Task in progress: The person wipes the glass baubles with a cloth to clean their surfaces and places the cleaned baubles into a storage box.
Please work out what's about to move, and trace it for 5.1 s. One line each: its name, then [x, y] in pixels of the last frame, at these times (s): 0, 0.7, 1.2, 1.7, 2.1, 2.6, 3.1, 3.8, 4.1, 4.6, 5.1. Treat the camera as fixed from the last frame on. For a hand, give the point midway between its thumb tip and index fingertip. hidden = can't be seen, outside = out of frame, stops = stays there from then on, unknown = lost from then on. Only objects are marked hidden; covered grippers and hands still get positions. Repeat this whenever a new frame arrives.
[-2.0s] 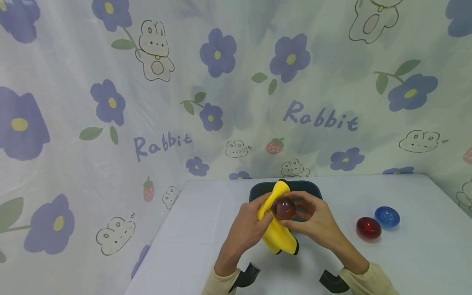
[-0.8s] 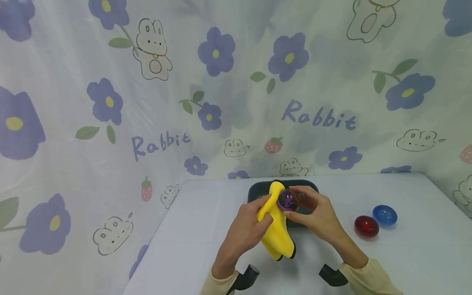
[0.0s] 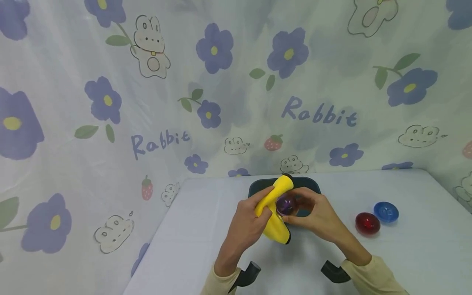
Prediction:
yellow cleaning cloth: [274, 213] [275, 222] [277, 222] [275, 221] [273, 216] [268, 218] [275, 223] [275, 223] [274, 221] [273, 215] [268, 220]

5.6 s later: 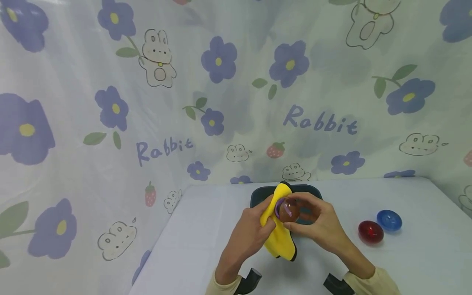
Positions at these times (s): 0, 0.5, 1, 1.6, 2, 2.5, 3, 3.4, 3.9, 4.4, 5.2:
yellow cleaning cloth: [278, 229] [279, 227] [276, 223] [272, 217] [270, 217] [268, 219] [271, 229] [272, 229] [271, 227] [274, 229] [272, 215]
purple glass bauble: [287, 211] [291, 205] [290, 207] [286, 217] [282, 219] [281, 220] [281, 219] [282, 218] [282, 218] [286, 207] [285, 214]
right hand: [280, 212] [284, 207] [283, 209] [276, 219] [273, 223] [272, 222] [273, 220] [272, 221] [273, 218] [278, 208] [277, 215]

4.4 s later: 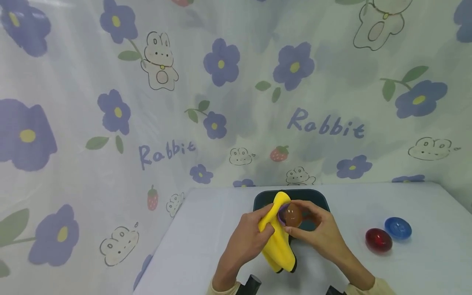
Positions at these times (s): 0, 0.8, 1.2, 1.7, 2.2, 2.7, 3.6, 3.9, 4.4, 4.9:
yellow cleaning cloth: [277, 237] [275, 223] [274, 220] [272, 236] [275, 238] [271, 238] [249, 224] [243, 221] [236, 219] [233, 218]
purple glass bauble: [290, 215] [291, 223] [286, 230] [283, 227] [286, 222] [287, 218] [284, 215] [280, 211] [273, 210] [267, 210]
left hand: [267, 216] [269, 213] [270, 214] [267, 214] [267, 215] [262, 216] [233, 206] [226, 203] [218, 202] [214, 201]
right hand: [281, 215] [280, 222] [275, 227] [276, 224] [280, 219] [281, 218] [279, 215] [276, 210] [271, 208] [267, 208]

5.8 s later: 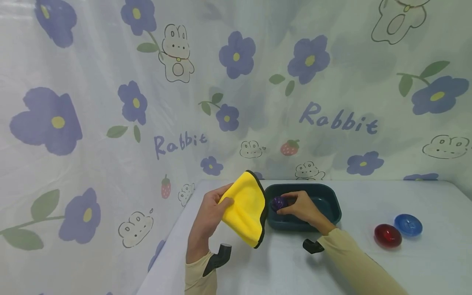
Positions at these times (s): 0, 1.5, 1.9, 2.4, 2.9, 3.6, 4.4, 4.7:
yellow cleaning cloth: [245, 208] [247, 209] [247, 209] [248, 210] [248, 209] [250, 209] [254, 210] [255, 211]
purple glass bauble: [279, 204] [277, 207] [292, 209] stops
blue glass bauble: [409, 225] [409, 225] [409, 225] [409, 225] [409, 225] [408, 222] [411, 213] [396, 203]
left hand: [228, 192] [231, 192] [231, 193] [232, 193] [232, 192] [234, 192] [239, 194] [240, 194]
right hand: [272, 206] [278, 201] [302, 193] [362, 197] [413, 208] [407, 220] [411, 211] [394, 203]

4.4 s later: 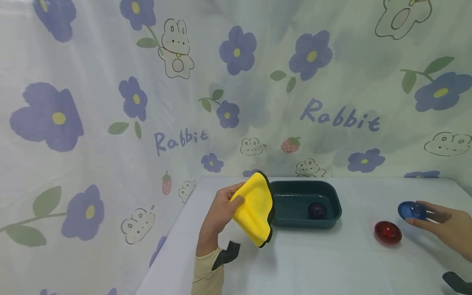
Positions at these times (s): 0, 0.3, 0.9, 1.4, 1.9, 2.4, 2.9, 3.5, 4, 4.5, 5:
yellow cleaning cloth: [254, 208] [255, 208] [260, 210] [265, 211] [271, 210] [281, 209] [286, 214] [287, 202] [290, 200] [284, 216] [288, 219]
blue glass bauble: [412, 211] [397, 202] [351, 200] [319, 199] [293, 201] [295, 198] [299, 193] [300, 196] [295, 204] [293, 204] [297, 197]
left hand: [239, 191] [240, 191] [247, 193] [253, 194] [259, 194] [272, 196] [274, 199] [280, 199] [281, 200] [275, 198] [275, 198]
right hand: [412, 210] [395, 201] [347, 201] [313, 200] [287, 203] [288, 198] [291, 194] [290, 196] [285, 207] [285, 206] [288, 198]

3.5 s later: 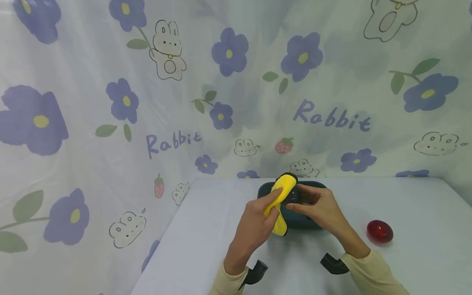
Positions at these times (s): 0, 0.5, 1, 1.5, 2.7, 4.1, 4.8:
yellow cleaning cloth: [280, 202] [283, 201] [277, 217] [281, 220] [279, 214] [280, 222] [281, 221]
blue glass bauble: [292, 197] [287, 205] [285, 205] [289, 198] [292, 201] [287, 203] [292, 196]
right hand: [283, 197] [278, 208] [278, 207] [281, 199] [282, 204] [278, 204] [282, 197]

